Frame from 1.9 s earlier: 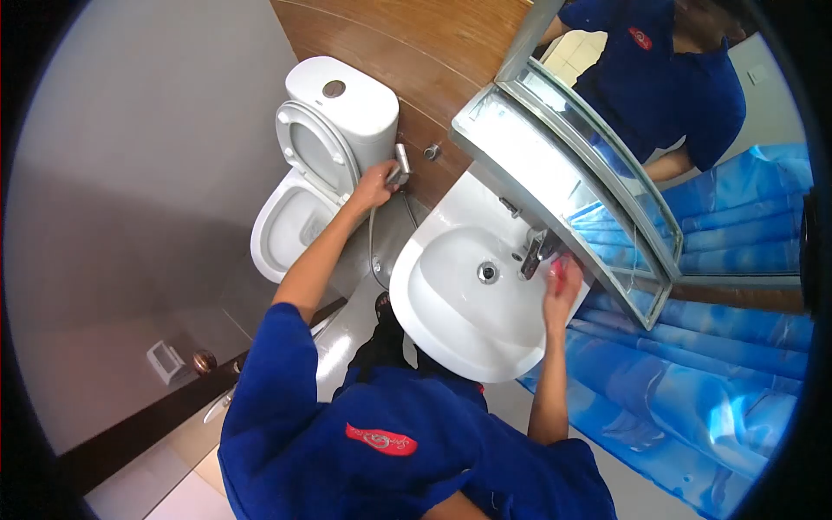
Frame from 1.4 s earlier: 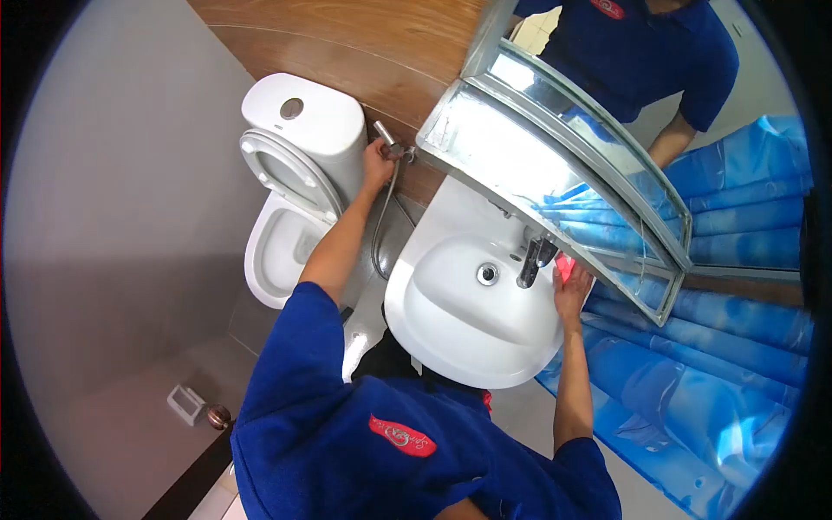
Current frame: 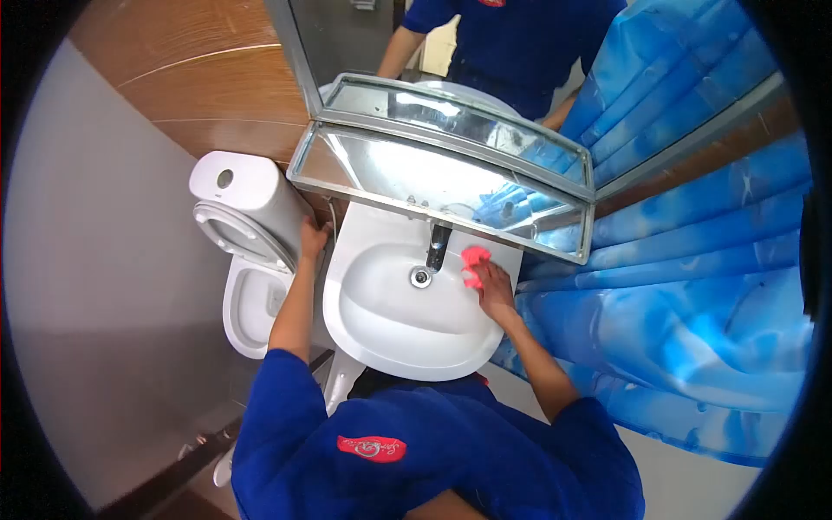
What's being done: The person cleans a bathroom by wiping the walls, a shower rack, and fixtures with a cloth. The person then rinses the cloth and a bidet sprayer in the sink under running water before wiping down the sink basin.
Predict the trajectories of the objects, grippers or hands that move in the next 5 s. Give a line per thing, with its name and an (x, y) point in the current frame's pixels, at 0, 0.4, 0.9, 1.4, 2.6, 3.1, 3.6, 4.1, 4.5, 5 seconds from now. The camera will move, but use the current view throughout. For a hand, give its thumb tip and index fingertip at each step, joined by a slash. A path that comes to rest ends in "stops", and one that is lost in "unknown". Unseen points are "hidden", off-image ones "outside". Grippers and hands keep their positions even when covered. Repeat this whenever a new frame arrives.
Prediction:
pink cleaning cloth: (474, 263) (477, 254) (449, 358) (345, 359) (352, 471) (349, 394) (344, 301) (372, 271) (426, 282) (423, 271)
dark brown door: (175, 487) (175, 487) (205, 515) (192, 499) outside stops
metal drain stopper: (401, 212) (401, 212) (401, 212) (401, 212) (401, 212) (401, 212) (401, 212) (401, 212) (380, 223) (352, 240)
left hand: (327, 221)/(314, 217) (313, 320)/(310, 319) (233, 470)/(223, 472) (276, 478)/(272, 481) (332, 464)/(329, 458) (277, 356)/(282, 359) (261, 368)/(264, 372) (268, 301)/(268, 300) (398, 221)/(409, 212) (351, 246)/(355, 234)
right hand: (477, 286)/(475, 266) (479, 280)/(475, 261) (444, 355)/(433, 344) (357, 363)/(337, 359) (323, 443)/(331, 435) (375, 372)/(372, 373) (325, 306)/(334, 292) (397, 285)/(409, 274) (443, 282)/(448, 272) (432, 253)/(439, 253)

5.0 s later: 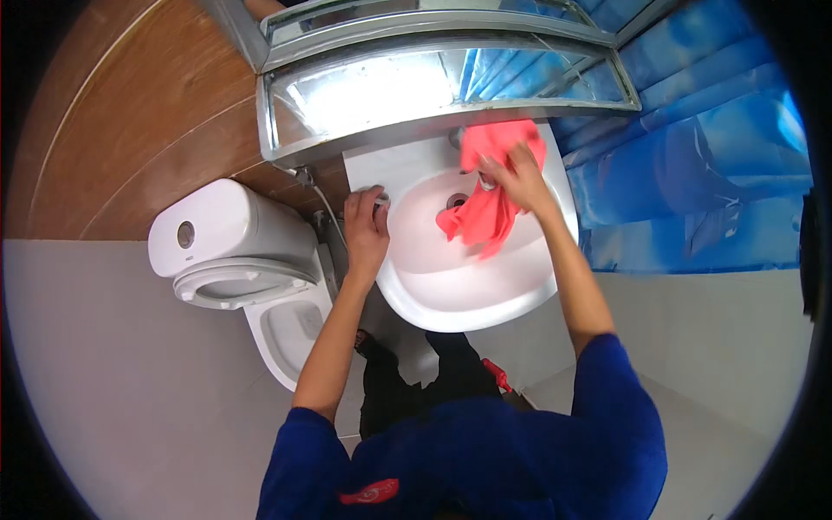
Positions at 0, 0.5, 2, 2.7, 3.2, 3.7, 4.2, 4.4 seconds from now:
pink cleaning cloth: (489, 188) (472, 168) (446, 282) (510, 210) (534, 206) (499, 202) (485, 329) (521, 352)
metal drain stopper: (381, 200) (340, 310) (365, 175) (438, 208) (434, 218) (311, 286) (431, 223) (458, 204)
left hand: (383, 208)/(381, 191) (343, 313)/(339, 303) (377, 178)/(369, 161) (442, 213)/(438, 200) (435, 226)/(435, 209) (325, 290)/(315, 274) (431, 228)/(432, 214) (456, 206)/(461, 197)
right hand: (489, 161)/(494, 159) (402, 153)/(425, 129) (446, 273)/(438, 245) (505, 236)/(496, 208) (534, 233)/(523, 214) (491, 201)/(500, 189) (480, 346)/(477, 328) (522, 357)/(527, 348)

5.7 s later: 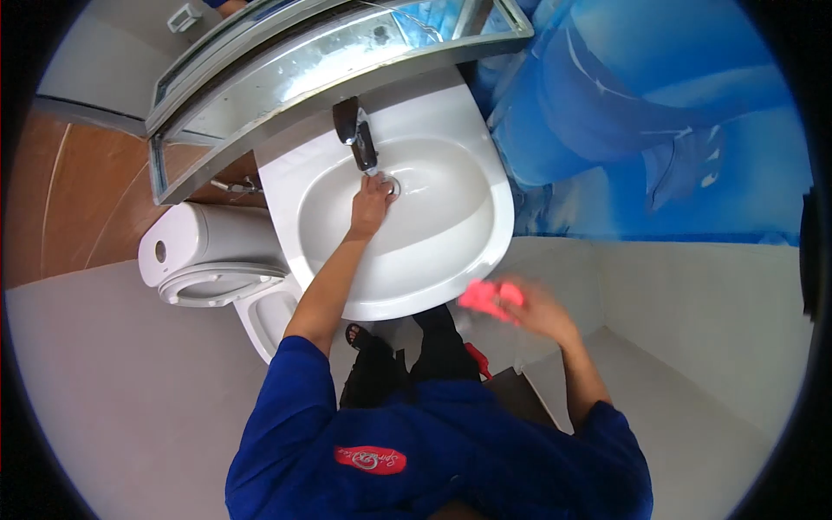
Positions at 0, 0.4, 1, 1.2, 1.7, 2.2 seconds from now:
pink cleaning cloth: (489, 299) (412, 292) (326, 205) (362, 304) (485, 224) (401, 328)
left hand: (389, 197)/(392, 185) (348, 227)/(341, 208) (260, 384)/(251, 378) (291, 400)/(283, 394) (308, 382)/(301, 375) (305, 384)/(298, 377)
right hand: (499, 301)/(499, 285) (403, 306)/(409, 281) (314, 211)/(334, 190) (355, 315)/(365, 299) (489, 230)/(483, 210) (398, 321)/(404, 305)

